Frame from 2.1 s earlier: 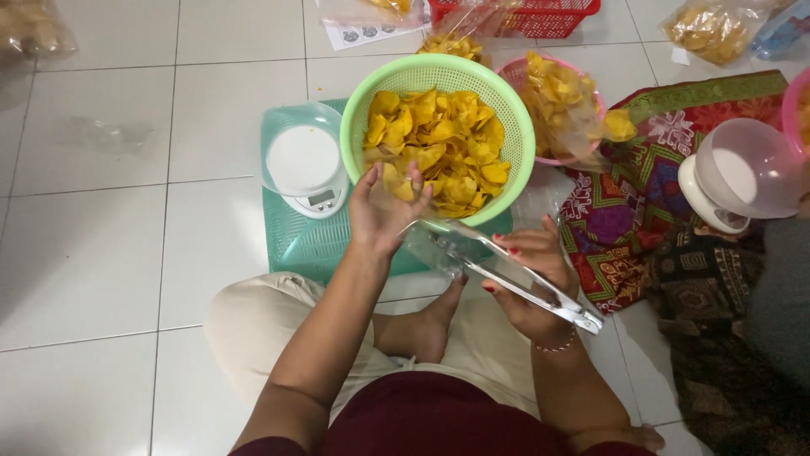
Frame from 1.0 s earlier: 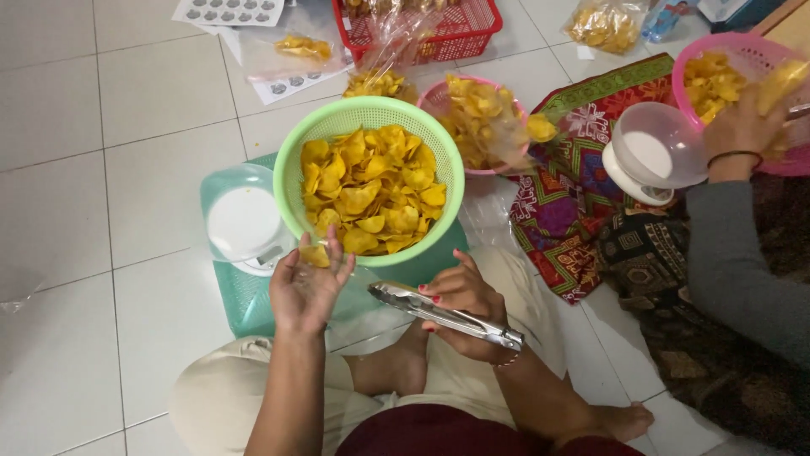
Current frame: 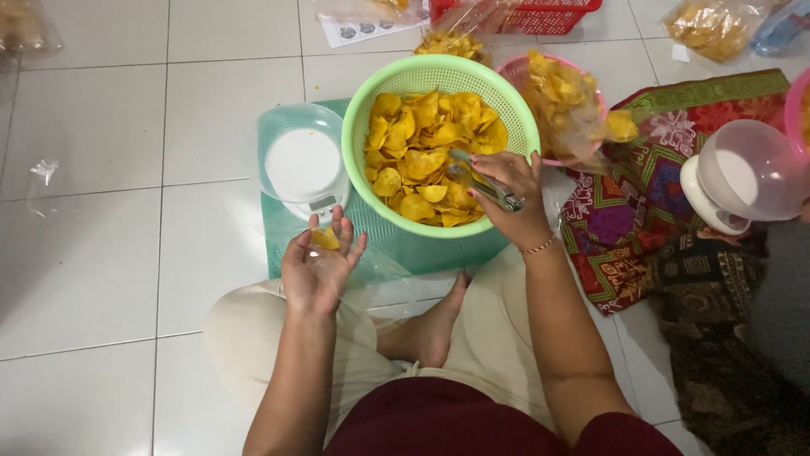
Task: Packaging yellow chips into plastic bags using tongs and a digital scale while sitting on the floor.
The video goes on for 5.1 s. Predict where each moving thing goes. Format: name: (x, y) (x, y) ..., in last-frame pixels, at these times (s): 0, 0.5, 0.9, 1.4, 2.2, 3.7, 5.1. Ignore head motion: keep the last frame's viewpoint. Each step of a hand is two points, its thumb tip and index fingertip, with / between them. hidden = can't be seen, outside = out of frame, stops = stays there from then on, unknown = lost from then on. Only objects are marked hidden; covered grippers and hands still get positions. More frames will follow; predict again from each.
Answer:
metal tongs: (485, 181) (546, 186) (518, 182) (495, 171) (533, 181) (574, 209) (494, 262)
clear plastic bag with a few chips: (352, 262) (358, 263) (360, 263) (358, 265) (369, 263) (396, 253) (445, 212)
left hand: (306, 234)/(309, 218) (315, 233)/(319, 218) (319, 230)/(323, 216) (317, 233)/(322, 216) (328, 230)/(335, 212) (349, 202)/(358, 185) (424, 182)/(429, 172)
right hand: (465, 187)/(472, 170) (521, 177)/(537, 168) (492, 183)/(510, 169) (473, 176)/(484, 163) (509, 187)/(526, 168) (553, 213)/(570, 196) (470, 258)/(483, 245)

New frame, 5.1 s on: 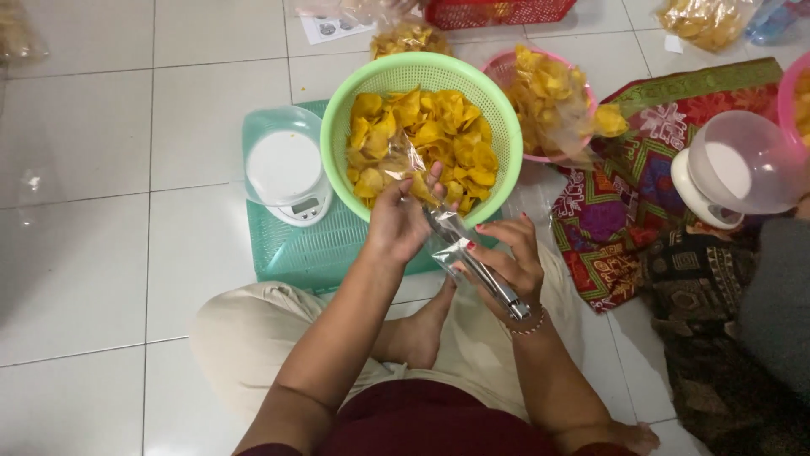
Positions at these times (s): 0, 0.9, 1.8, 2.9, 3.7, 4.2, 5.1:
metal tongs: (476, 262) (531, 183) (522, 169) (488, 192) (515, 139) (517, 133) (516, 132)
clear plastic bag with a few chips: (430, 213) (344, 270) (345, 279) (349, 280) (342, 285) stops
left hand: (409, 182)/(413, 172) (288, 235)/(300, 214) (292, 238)/(306, 214) (300, 239)/(315, 218) (296, 243)/(311, 222) stops
right hand: (453, 259)/(465, 246) (506, 179)/(525, 170) (497, 170)/(515, 156) (466, 201)/(486, 182) (496, 145)/(511, 130) (508, 147)/(526, 117) (503, 147)/(513, 124)

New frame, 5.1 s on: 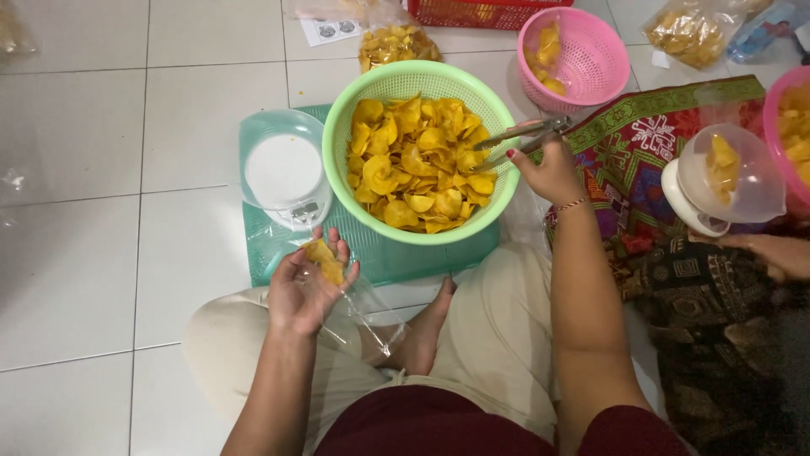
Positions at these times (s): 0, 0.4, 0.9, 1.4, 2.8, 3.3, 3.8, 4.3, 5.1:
metal tongs: (519, 141) (492, 141) (518, 157) (544, 207) (518, 232) (535, 227) (517, 191) (498, 153) (528, 203)
right hand: (506, 155)/(516, 132) (486, 152)/(481, 141) (502, 164)/(509, 153) (530, 211)/(549, 199) (495, 233)/(510, 224) (518, 231)/(538, 219) (503, 197)/(515, 182) (490, 165)/(491, 153) (519, 205)/(532, 202)

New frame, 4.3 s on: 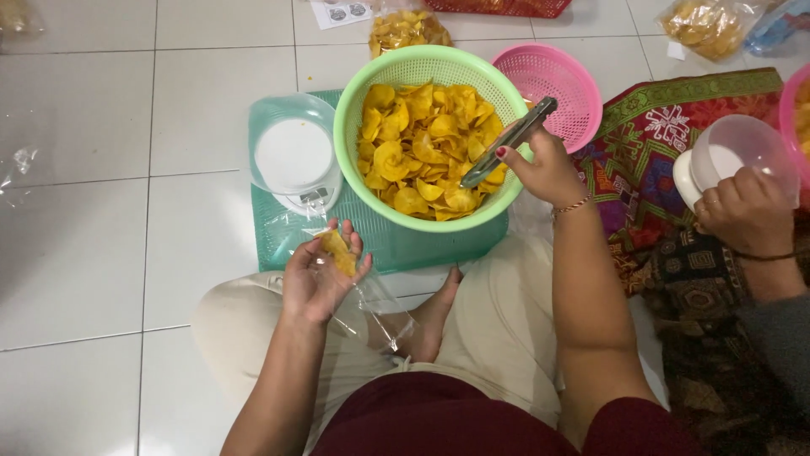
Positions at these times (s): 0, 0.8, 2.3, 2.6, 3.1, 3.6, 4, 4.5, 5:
metal tongs: (509, 142) (539, 193) (542, 173) (552, 200) (599, 232) (552, 303) (503, 280) (493, 264) (486, 271)
clear plastic bag with a few chips: (357, 286) (366, 281) (361, 284) (365, 286) (400, 239) (439, 216) (440, 222) stops
triangular yellow chip: hidden hidden hidden hidden (503, 192) (454, 242) (435, 214) (440, 198) (435, 181)
left hand: (316, 241)/(332, 219) (325, 235)/(340, 214) (320, 239)/(337, 218) (325, 239)/(342, 218) (344, 189)/(364, 174) (403, 158)/(425, 154) (408, 168)/(428, 162) (431, 186)/(449, 178) (426, 189)/(444, 178)
right hand: (501, 154)/(503, 142) (530, 194)/(543, 192) (536, 173)/(548, 170) (538, 199)/(553, 195) (603, 248)/(615, 230) (538, 320)/(559, 307) (485, 291)/(501, 277) (474, 271)/(494, 259) (472, 275)/(489, 267)

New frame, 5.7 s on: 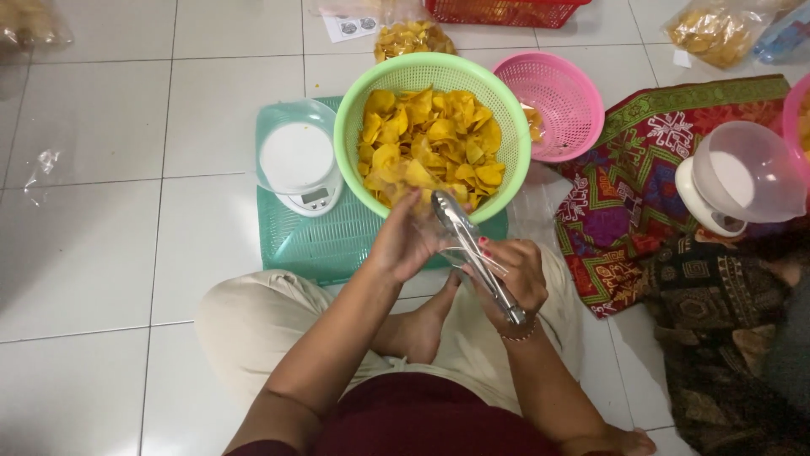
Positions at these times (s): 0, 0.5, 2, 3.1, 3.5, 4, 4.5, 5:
metal tongs: (477, 258) (459, 269) (518, 329) (528, 204) (495, 147) (482, 170) (495, 178) (548, 203)
clear plastic bag with a few chips: (440, 222) (430, 235) (395, 233) (320, 283) (326, 294) (329, 295) (333, 292) (341, 292)
triangular yellow chip: (418, 177) (401, 188) (350, 188) (277, 240) (288, 247) (291, 249) (297, 247) (304, 246)
left hand: (419, 191)/(428, 183) (389, 188)/(385, 161) (328, 184)/(330, 168) (256, 240)/(260, 218) (267, 248)/(272, 226) (268, 247)/(275, 228) (275, 246)/(281, 227) (281, 244)/(289, 225)
right hand: (459, 260)/(478, 258) (445, 281)/(466, 268) (500, 347)/(520, 329) (511, 211)/(537, 196) (478, 148)/(493, 139) (468, 177)/(482, 163) (478, 179)/(489, 169) (533, 201)/(540, 198)

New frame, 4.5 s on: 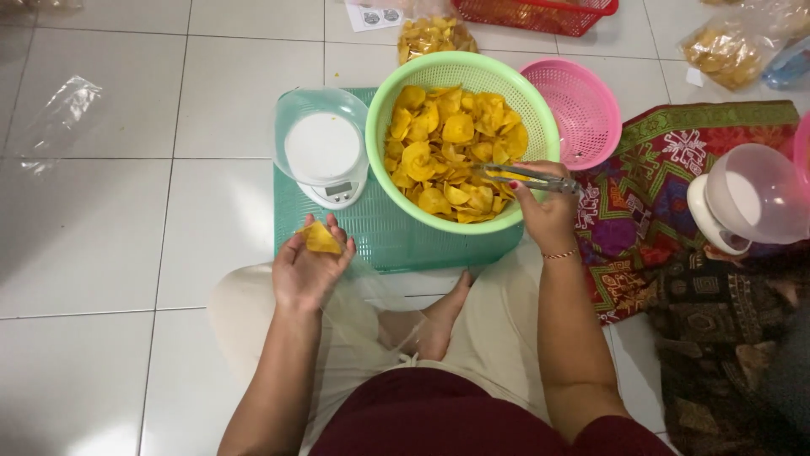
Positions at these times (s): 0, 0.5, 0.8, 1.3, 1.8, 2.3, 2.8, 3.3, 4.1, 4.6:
metal tongs: (526, 179) (582, 207) (554, 205) (536, 203) (550, 217) (550, 218) (542, 216) (562, 218) (535, 155) (558, 153)
right hand: (510, 179)/(521, 170) (567, 204)/(573, 201) (538, 205)/(545, 202) (526, 202)/(534, 199) (534, 215)/(542, 210) (535, 216)/(546, 212) (526, 214)/(539, 209) (545, 220)/(562, 206) (524, 156)/(534, 148) (546, 159)/(565, 141)

